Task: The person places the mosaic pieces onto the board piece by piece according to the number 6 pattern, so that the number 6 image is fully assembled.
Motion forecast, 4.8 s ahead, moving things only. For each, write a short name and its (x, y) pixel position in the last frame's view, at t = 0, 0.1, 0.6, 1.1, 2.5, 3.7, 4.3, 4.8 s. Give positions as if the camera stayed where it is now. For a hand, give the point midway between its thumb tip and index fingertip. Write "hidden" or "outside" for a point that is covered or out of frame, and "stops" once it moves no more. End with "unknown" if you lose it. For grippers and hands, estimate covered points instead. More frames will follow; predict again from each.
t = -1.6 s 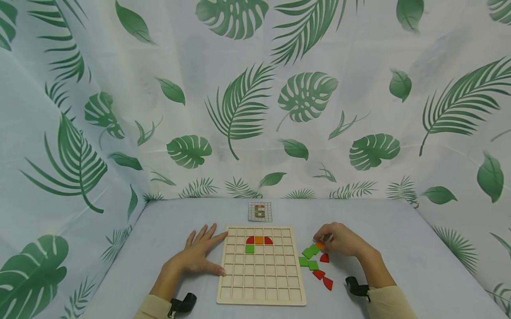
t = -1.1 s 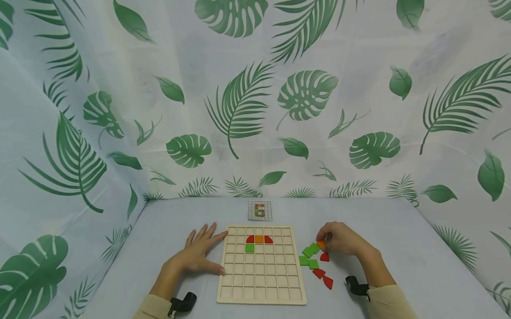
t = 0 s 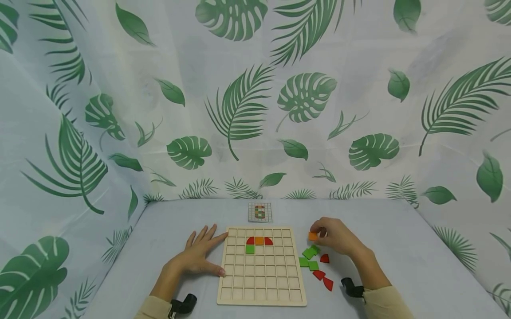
orange square tile: (313, 237) (307, 236) (285, 237) (260, 237) (251, 259) stops
right hand: (319, 237) (314, 236) (291, 238) (267, 238) (259, 260) (257, 259) (267, 245) (298, 240)

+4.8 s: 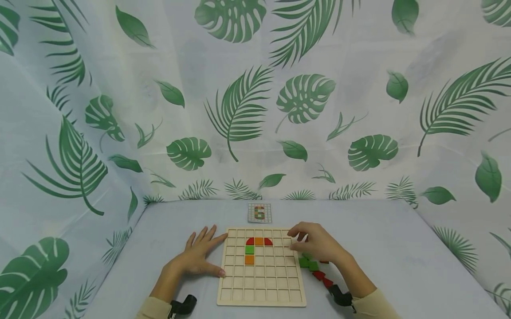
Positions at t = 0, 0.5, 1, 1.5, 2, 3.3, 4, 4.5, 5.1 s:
green square tile: (314, 250) (314, 250) (314, 250) (314, 250) (313, 249) (309, 239) (263, 244) (259, 257) (260, 259)
right hand: (297, 240) (314, 235) (320, 243) (320, 248) (320, 250) (314, 241) (271, 246) (266, 258) (266, 261)

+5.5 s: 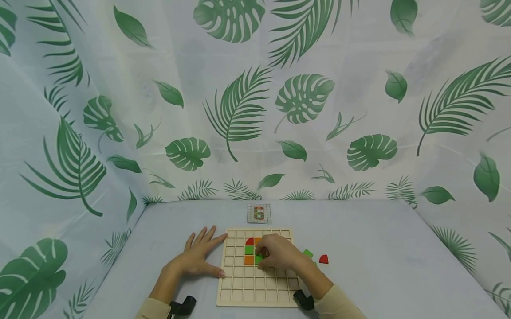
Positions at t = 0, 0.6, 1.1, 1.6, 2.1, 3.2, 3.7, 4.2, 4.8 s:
red quarter-circle tile: (323, 260) (323, 260) (323, 260) (323, 260) (323, 260) (323, 260) (324, 260) (322, 256) (302, 245)
right hand: (265, 261) (266, 256) (277, 243) (293, 241) (309, 240) (328, 257) (331, 260) (330, 258) (310, 244)

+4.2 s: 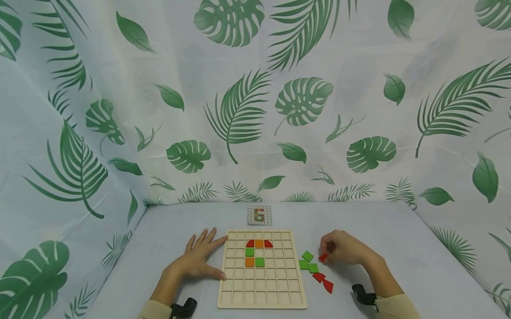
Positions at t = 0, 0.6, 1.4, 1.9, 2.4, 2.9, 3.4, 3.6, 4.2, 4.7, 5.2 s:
red quarter-circle tile: (323, 257) (302, 246) (279, 239) (275, 248) (271, 253) (269, 257) (269, 261) stops
right hand: (331, 259) (310, 246) (286, 239) (281, 247) (276, 250) (276, 254) (276, 259) (276, 261) (276, 258) (293, 245) (305, 240)

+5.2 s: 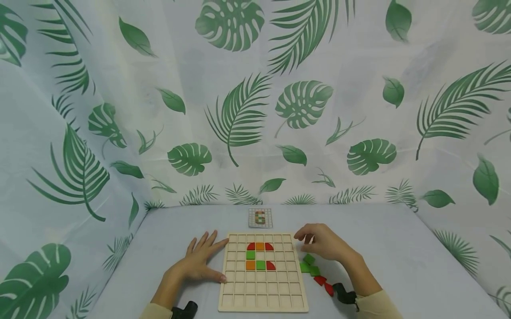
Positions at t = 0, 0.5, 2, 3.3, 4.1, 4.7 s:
green square tile: (309, 260) (309, 260) (305, 256) (277, 247) (254, 263) (251, 272)
right hand: (306, 242) (312, 249) (312, 256) (283, 246) (261, 262) (258, 269)

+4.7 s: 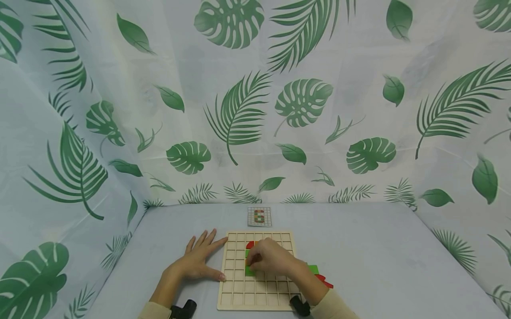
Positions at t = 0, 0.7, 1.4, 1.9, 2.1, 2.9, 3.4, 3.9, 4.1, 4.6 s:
right hand: (257, 268) (258, 273) (267, 256) (288, 248) (296, 248) (309, 262) stops

